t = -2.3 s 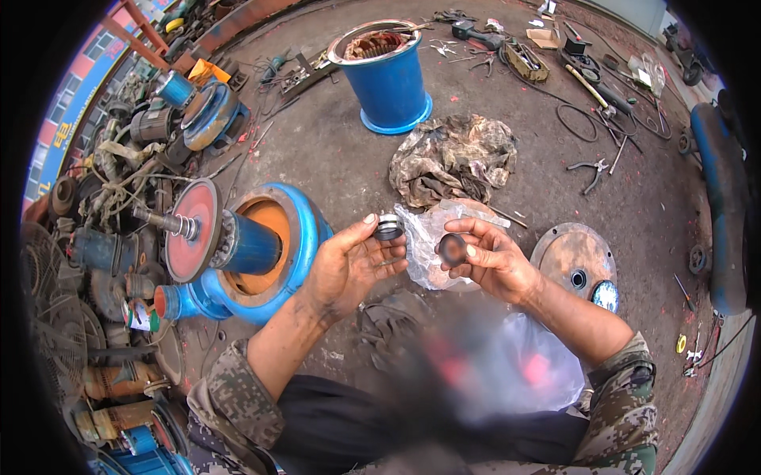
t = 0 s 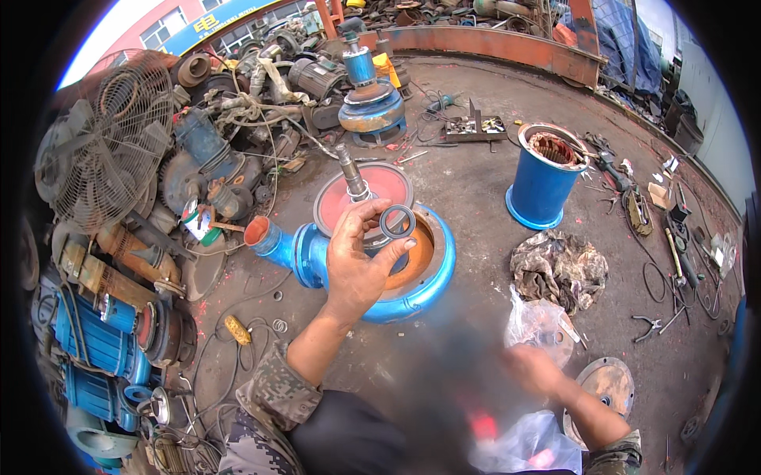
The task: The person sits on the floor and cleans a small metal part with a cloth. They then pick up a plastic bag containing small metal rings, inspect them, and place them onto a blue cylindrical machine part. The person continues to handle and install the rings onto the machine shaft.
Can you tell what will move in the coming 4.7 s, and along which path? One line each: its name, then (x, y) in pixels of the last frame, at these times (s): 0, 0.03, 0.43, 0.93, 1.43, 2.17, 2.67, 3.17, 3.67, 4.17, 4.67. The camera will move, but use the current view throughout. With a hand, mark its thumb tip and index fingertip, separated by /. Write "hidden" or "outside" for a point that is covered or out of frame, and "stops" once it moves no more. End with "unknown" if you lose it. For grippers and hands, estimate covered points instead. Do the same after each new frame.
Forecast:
metal and black mechanical seal ring: (397, 222) (399, 219) (382, 206) (330, 183) (333, 141) (339, 145) (352, 154) (353, 164) (353, 169) stops
left hand: (409, 245)/(390, 204) (412, 243)/(391, 201) (400, 223)/(372, 195) (312, 184)/(332, 183) (322, 141)/(333, 143) (350, 146)/(342, 139) (361, 159)/(348, 147) (363, 170)/(351, 157) (364, 175)/(353, 163) stops
right hand: (505, 374)/(504, 357) (509, 374)/(508, 358) (504, 386)/(502, 369) (467, 403)/(462, 388) (470, 412)/(464, 397) stops

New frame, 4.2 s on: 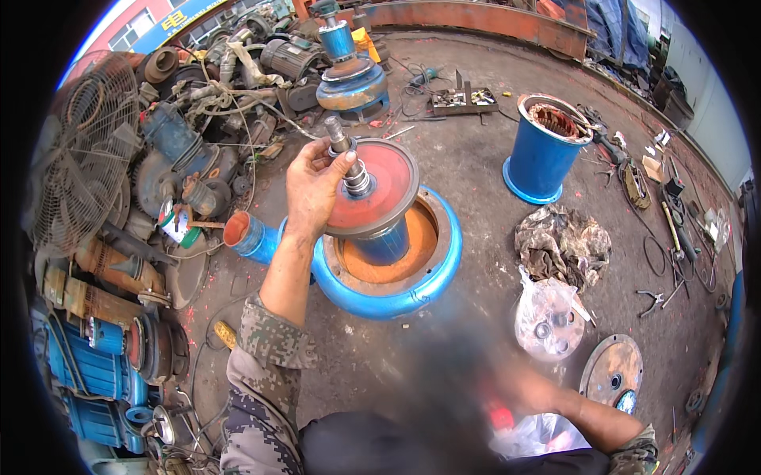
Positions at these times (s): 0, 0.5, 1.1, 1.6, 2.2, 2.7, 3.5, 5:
left hand: (353, 154)/(338, 142) (354, 156)/(339, 141) (359, 170)/(334, 147) (598, 376)/(608, 338) (584, 345)/(579, 314) (576, 345)/(562, 321) (569, 347)/(558, 313) (544, 356)/(549, 314)
right hand: (490, 405)/(483, 389) (492, 408)/(484, 391) (509, 402)/(500, 384) (529, 390)/(525, 355) (525, 385)/(522, 356) (515, 386)/(516, 366) (512, 387)/(506, 370) (492, 389)/(490, 363)

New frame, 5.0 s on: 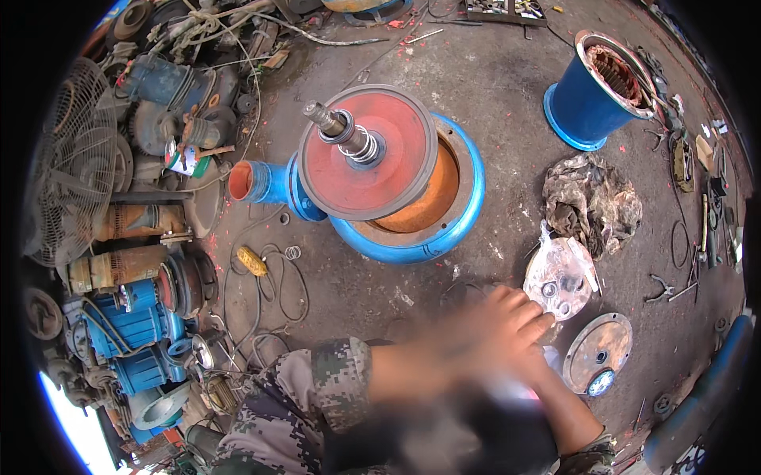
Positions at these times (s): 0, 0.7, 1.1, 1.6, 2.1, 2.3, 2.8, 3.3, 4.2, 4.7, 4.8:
metal and black mechanical seal ring: (338, 126) (338, 126) (338, 126) (338, 128) (335, 127) (336, 128) (338, 128) (340, 131) (349, 135) stops
left hand: (529, 354)/(546, 318) (422, 377)/(430, 374) (348, 266)/(378, 283) (355, 159)/(390, 182) (360, 156)/(393, 181) (363, 162)/(393, 178) (348, 156)/(389, 183) (359, 165)/(383, 173) (364, 172)/(395, 178) (340, 187)/(350, 192) (333, 174)/(341, 165)
right hand: (487, 342)/(490, 318) (472, 422)/(474, 407) (465, 236)/(463, 243) (390, 133)/(408, 158) (382, 132)/(396, 148) (379, 131)/(397, 151) (389, 130)/(402, 154) (384, 138)/(398, 156) (391, 133)/(401, 153) (390, 172)/(384, 184) (379, 175)/(376, 186)

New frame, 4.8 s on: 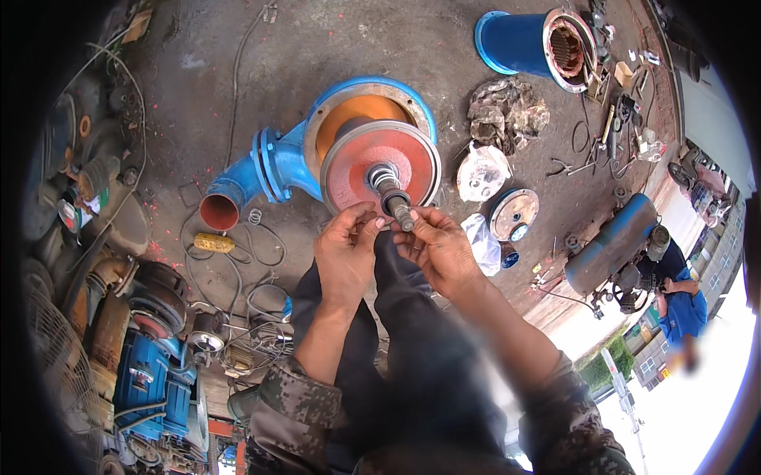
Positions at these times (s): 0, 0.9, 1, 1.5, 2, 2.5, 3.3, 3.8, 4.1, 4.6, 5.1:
left hand: (380, 221)/(373, 204) (356, 224)/(355, 209) (357, 219)/(359, 205) (361, 215)/(364, 206) (366, 215)/(367, 207) (365, 214)/(367, 206) (366, 203)/(367, 217) (358, 210)/(365, 221) (362, 215)/(358, 205) (380, 242)/(387, 208) (400, 196)/(384, 203)
right hand: (413, 214)/(406, 215) (387, 231)/(385, 221) (386, 227)/(383, 218) (381, 222)/(381, 214) (384, 223)/(386, 214) (384, 222)/(387, 212) (384, 225)/(376, 224) (389, 221)/(392, 214) (387, 230)/(377, 229) (378, 243)/(352, 239) (377, 248)/(358, 250)

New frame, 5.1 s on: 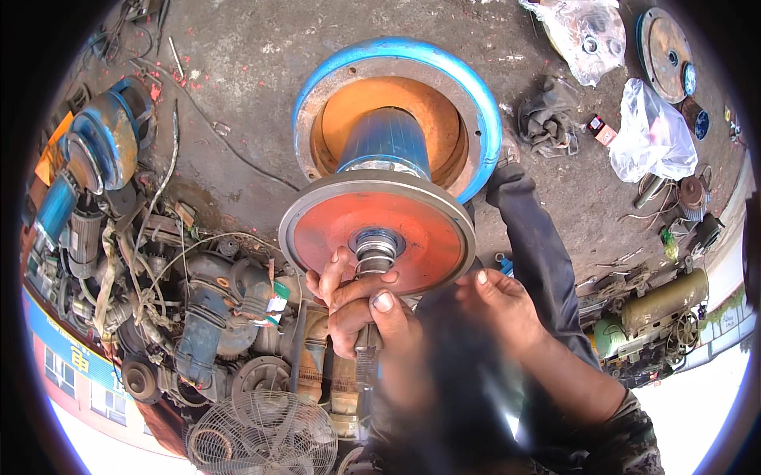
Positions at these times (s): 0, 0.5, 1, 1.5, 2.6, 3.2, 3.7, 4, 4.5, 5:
metal and black mechanical seal ring: (372, 297) (369, 315) (372, 304) (357, 316) (354, 283) (359, 318) (345, 286) (354, 298) (355, 278) (356, 277)
left hand: (381, 288)/(378, 298) (425, 305)/(348, 312) (383, 280)/(378, 291) (419, 298)/(348, 293) (355, 258)/(356, 270) (406, 314)/(339, 284) (374, 264)/(354, 267) (389, 292)/(323, 292) (415, 329)/(411, 319) (432, 329)/(420, 326)
right hand: (479, 273)/(459, 284) (529, 265)/(513, 259) (472, 302)/(472, 292) (499, 291)/(498, 287) (507, 311)/(505, 305) (506, 302)/(504, 295) (501, 296)/(499, 289) (486, 272)/(477, 249) (342, 296)/(324, 270) (344, 272)/(344, 277)

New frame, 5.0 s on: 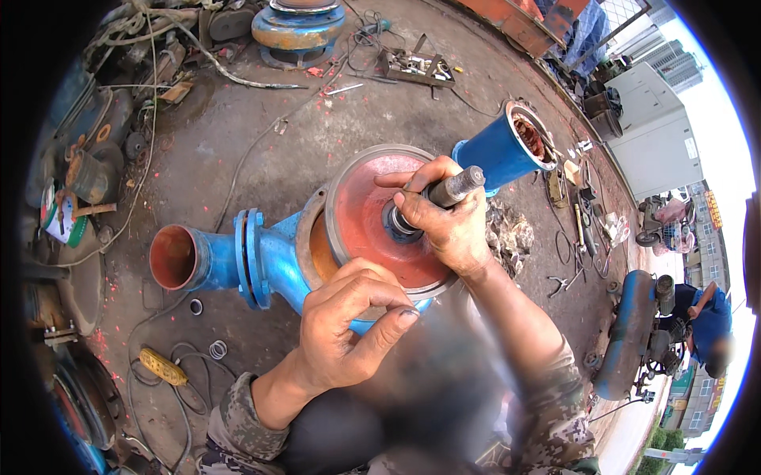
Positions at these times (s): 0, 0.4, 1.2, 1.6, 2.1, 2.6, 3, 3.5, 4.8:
metal and black mechanical seal ring: (436, 197) (436, 196) (438, 203) (441, 201) (439, 203) (441, 204) hidden hidden (527, 273)
left hand: (409, 311)/(398, 298) (362, 205)/(354, 189) (364, 210)/(369, 189) (363, 216)/(374, 192) (365, 225)/(383, 202) (363, 233)/(383, 201) (356, 235)/(381, 199) (355, 236)/(379, 198) (433, 283)/(427, 258)
right hand: (401, 198)/(411, 195) (395, 188)/(420, 175) (400, 219)/(425, 201) (403, 200)/(427, 197) (397, 203)/(424, 202) (397, 209)/(427, 197) (405, 232)/(438, 210) (415, 233)/(448, 210) (572, 277)/(529, 254)

